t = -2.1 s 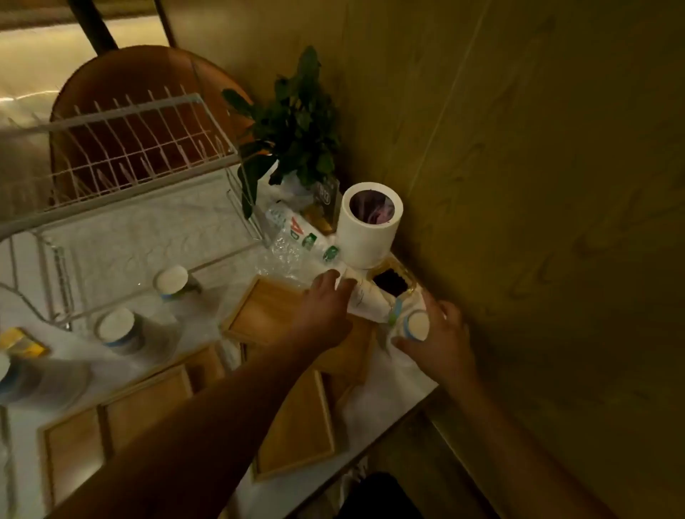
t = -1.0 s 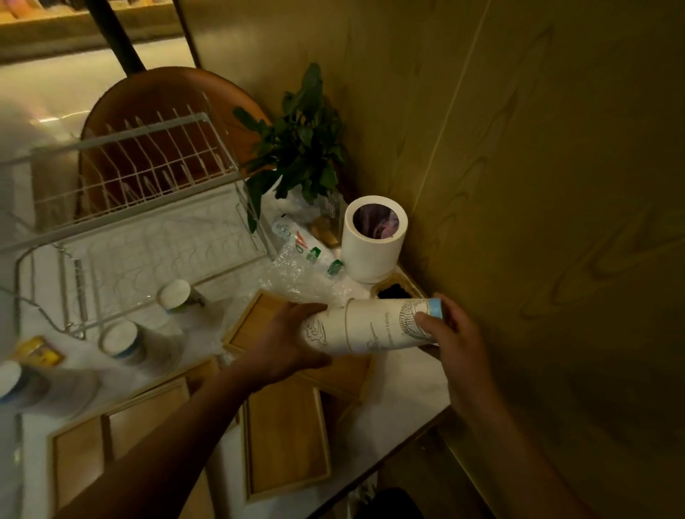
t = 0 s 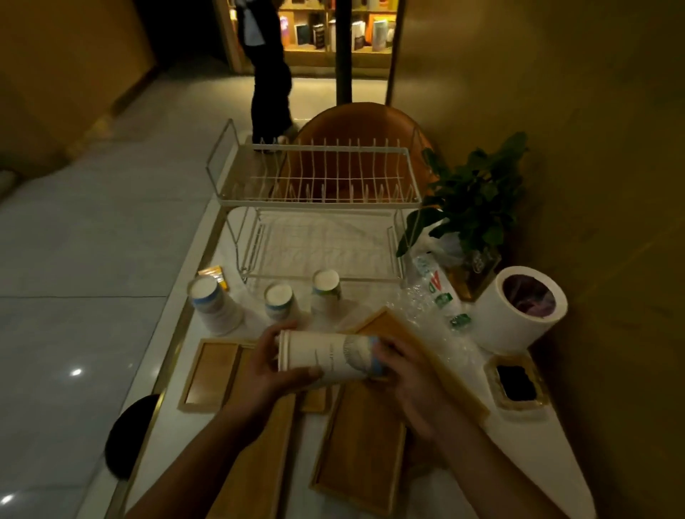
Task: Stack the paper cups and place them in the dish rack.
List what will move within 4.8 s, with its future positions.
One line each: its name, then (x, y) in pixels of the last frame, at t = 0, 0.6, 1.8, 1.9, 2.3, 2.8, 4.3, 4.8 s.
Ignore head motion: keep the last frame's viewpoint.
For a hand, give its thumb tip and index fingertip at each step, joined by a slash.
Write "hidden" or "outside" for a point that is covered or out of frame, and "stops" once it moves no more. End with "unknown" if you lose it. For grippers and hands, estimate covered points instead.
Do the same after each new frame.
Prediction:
white paper cup: (332, 357) (223, 347) hidden hidden hidden hidden hidden hidden
white paper cup: (326, 291) (320, 293) (257, 354) (235, 356) (170, 373) hidden hidden hidden
white paper cup: (281, 304) (281, 304) (281, 304) (281, 304) (276, 305) (133, 367) hidden hidden
white paper cup stack: (213, 303) (213, 303) (213, 303) (213, 303) (213, 303) (205, 293) (289, 317) (282, 333)
left hand: (317, 375)/(298, 326) (211, 363)/(191, 337) (239, 370)/(217, 333) (217, 374)/(192, 338) (154, 386)/(130, 368) (108, 384)/(83, 370) (202, 333)/(187, 305) (251, 352)/(224, 305)
right hand: (372, 345)/(367, 339) (316, 302)/(316, 266) (276, 347)/(279, 329) (273, 327)/(274, 317) (267, 313)/(271, 276) (178, 286)/(174, 245) (293, 308)/(300, 294) (297, 328)/(311, 304)

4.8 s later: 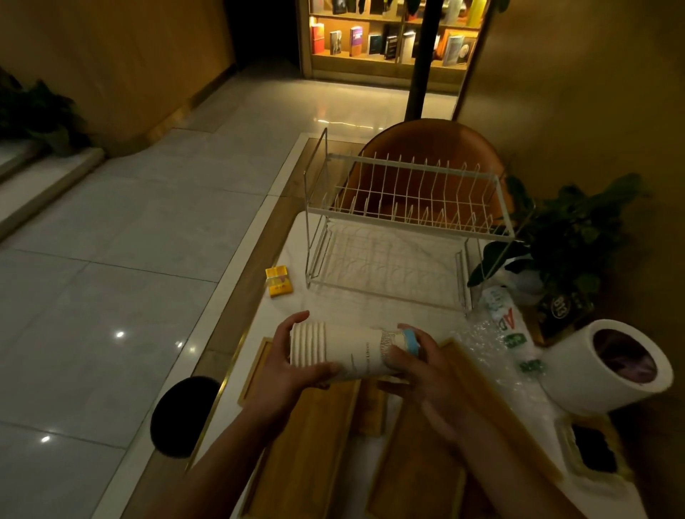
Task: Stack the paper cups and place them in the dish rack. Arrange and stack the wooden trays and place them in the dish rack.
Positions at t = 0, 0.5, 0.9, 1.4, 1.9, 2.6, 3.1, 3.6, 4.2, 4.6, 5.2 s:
white paper cup stack: (355, 350) (361, 345) (349, 335) (353, 291) (346, 178) (356, 167) (356, 179) (356, 175) (351, 177) (355, 182) (361, 184)
left hand: (339, 370)/(310, 315) (341, 359)/(333, 328) (345, 338)/(320, 298) (342, 373)/(335, 343) (344, 379)/(333, 351) (347, 384)/(334, 360) (345, 377)/(334, 350) (345, 376)/(334, 352) (344, 378)/(334, 355) (345, 379)/(334, 356) (318, 408)/(303, 363)
right hand: (387, 353)/(393, 327) (370, 348)/(410, 301) (354, 359)/(351, 302) (350, 321)/(357, 266) (347, 218)/(359, 159) (359, 193)/(362, 155) (363, 201)/(367, 164) (368, 198)/(373, 166) (361, 197)/(364, 161) (368, 181)/(375, 152) (438, 399)/(443, 378)

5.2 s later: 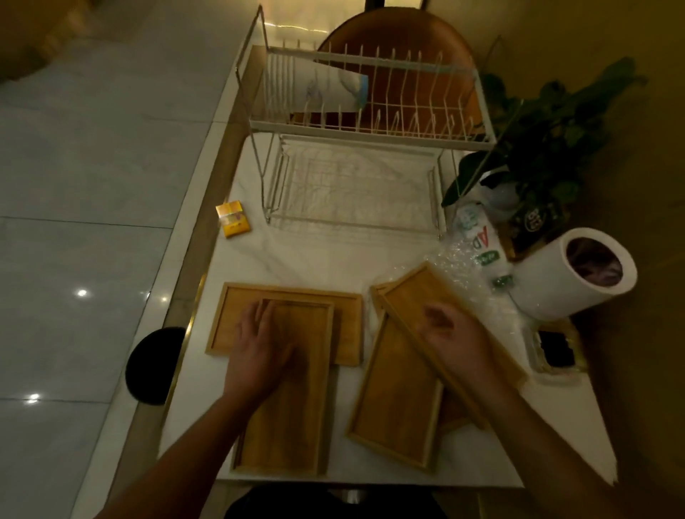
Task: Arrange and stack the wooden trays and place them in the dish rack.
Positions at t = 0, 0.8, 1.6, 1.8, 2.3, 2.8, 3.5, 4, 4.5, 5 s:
rectangular wooden tray: (287, 387) (336, 376) (351, 363) (351, 363) (345, 336) (352, 332) (346, 334) (284, 346) (246, 340) (234, 341)
rectangular wooden tray: (280, 296) (280, 296) (285, 324) (281, 338) (295, 393) (351, 429) (371, 426) (359, 371) (321, 340) (320, 340)
rectangular wooden tray: (447, 334) (433, 342) (430, 350) (431, 351) (428, 348) (432, 340) (443, 341) stops
rectangular wooden tray: (398, 393) (407, 429) (440, 440) (437, 441) (420, 437) (435, 430) (448, 431) stops
left hand: (292, 347)/(271, 305) (299, 355)/(297, 344) (275, 305)/(268, 277) (271, 310)/(263, 294) (277, 349)/(269, 361) (320, 358)/(314, 357) (304, 356)/(303, 350) (244, 371)/(248, 371) (197, 371)/(208, 371) (196, 377)/(195, 367)
right hand: (415, 326)/(419, 303) (467, 358)/(469, 362) (457, 365)/(464, 358) (457, 366)/(466, 361) (447, 373)/(459, 362) (447, 367)/(461, 351) (467, 380)/(477, 357) (361, 428)/(358, 400) (316, 386)/(314, 357) (365, 354)/(366, 356)

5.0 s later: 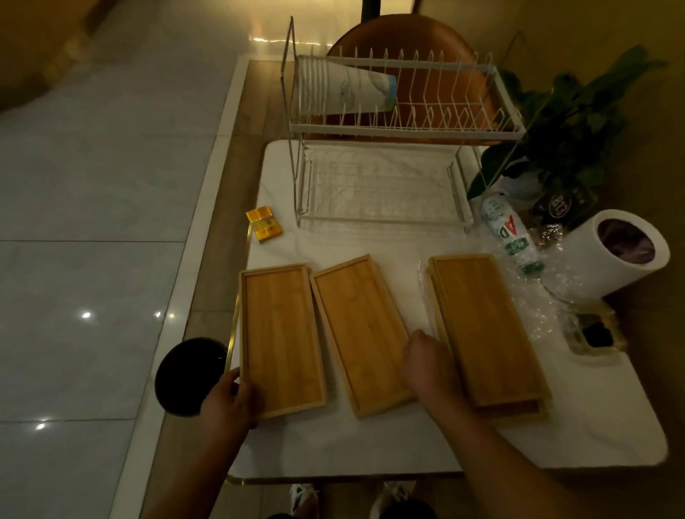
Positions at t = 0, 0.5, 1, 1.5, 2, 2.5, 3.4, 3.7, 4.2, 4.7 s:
rectangular wooden tray: (281, 340) (290, 344) (257, 325) (264, 413) hidden hidden hidden hidden hidden hidden
rectangular wooden tray: (363, 335) (315, 301) (311, 338) (288, 340) (291, 342) (347, 327) (376, 331) stops
rectangular wooden tray: (487, 327) (487, 327) (487, 327) (487, 327) (487, 327) (487, 327) (487, 327) (479, 329) (508, 301) (416, 341)
left hand: (250, 377)/(244, 369) (265, 377)/(258, 365) (283, 331)/(293, 327) (246, 341)/(257, 332) (250, 348)/(253, 342) (309, 333)/(321, 323) (376, 343)/(380, 324) (443, 366)/(434, 336) (489, 334)/(463, 316) (388, 329)/(385, 318)
right hand: (410, 345)/(410, 348) (325, 344)/(326, 336) (333, 342)/(344, 322) (331, 333)/(326, 330) (323, 343)/(323, 337) (379, 338)/(379, 336) (482, 343)/(489, 322) (516, 352)/(529, 353) (522, 349)/(532, 336) (463, 328)/(464, 310)

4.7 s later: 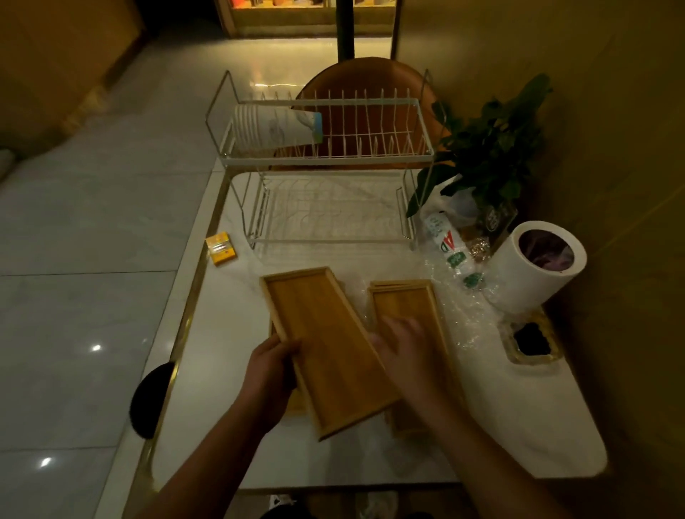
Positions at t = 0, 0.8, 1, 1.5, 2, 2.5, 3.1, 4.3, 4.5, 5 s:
rectangular wooden tray: (330, 349) (300, 342) (299, 341) (301, 341) (302, 336) (302, 336) hidden hidden hidden hidden
rectangular wooden tray: (413, 342) (413, 342) (413, 342) (413, 342) (410, 355) (406, 350) (315, 337) (303, 338) stops
rectangular wooden tray: (396, 284) (396, 284) (396, 284) (396, 284) (396, 284) (396, 284) (396, 284) (411, 350) (412, 351) (411, 317)
left hand: (299, 337)/(303, 328) (268, 328)/(272, 317) (269, 326)/(269, 316) (273, 332)/(260, 316) (333, 366)/(325, 333) (368, 355)/(366, 338) (280, 335)/(276, 326) (310, 362)/(303, 336) (309, 364)/(302, 337) (307, 356)/(304, 334)
right hand: (372, 334)/(380, 319) (333, 349)/(335, 352) (333, 347)/(336, 347) (338, 344)/(344, 337) (422, 393)/(455, 382) (435, 368)/(443, 374) (348, 354)/(348, 360) (452, 383)/(456, 386) (458, 381)/(458, 390) (416, 350)/(421, 334)

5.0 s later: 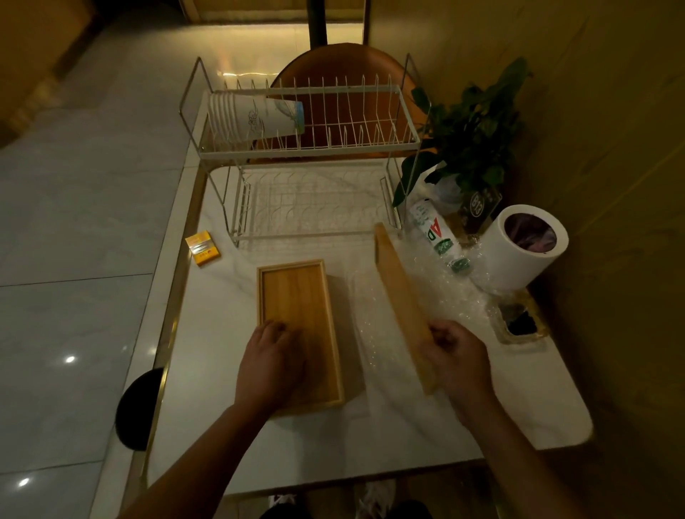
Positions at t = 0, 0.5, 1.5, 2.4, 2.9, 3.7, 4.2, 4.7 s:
rectangular wooden tray: (406, 307) (321, 306) (299, 335) (300, 339) (300, 335) (302, 332) (302, 330) (303, 326)
left hand: (306, 354)/(300, 331) (294, 310)/(298, 296) (257, 325)/(263, 314) (259, 328)/(261, 316) (268, 349)/(262, 343) (274, 355)/(271, 350) (272, 351)/(269, 346) (277, 348)/(269, 348)
right hand: (417, 341)/(421, 324) (315, 361)/(319, 343) (335, 338)/(335, 347) (331, 340)/(335, 343) (320, 334)/(341, 324) (312, 337)/(323, 336) (314, 334)/(324, 332) (318, 325)/(327, 316)

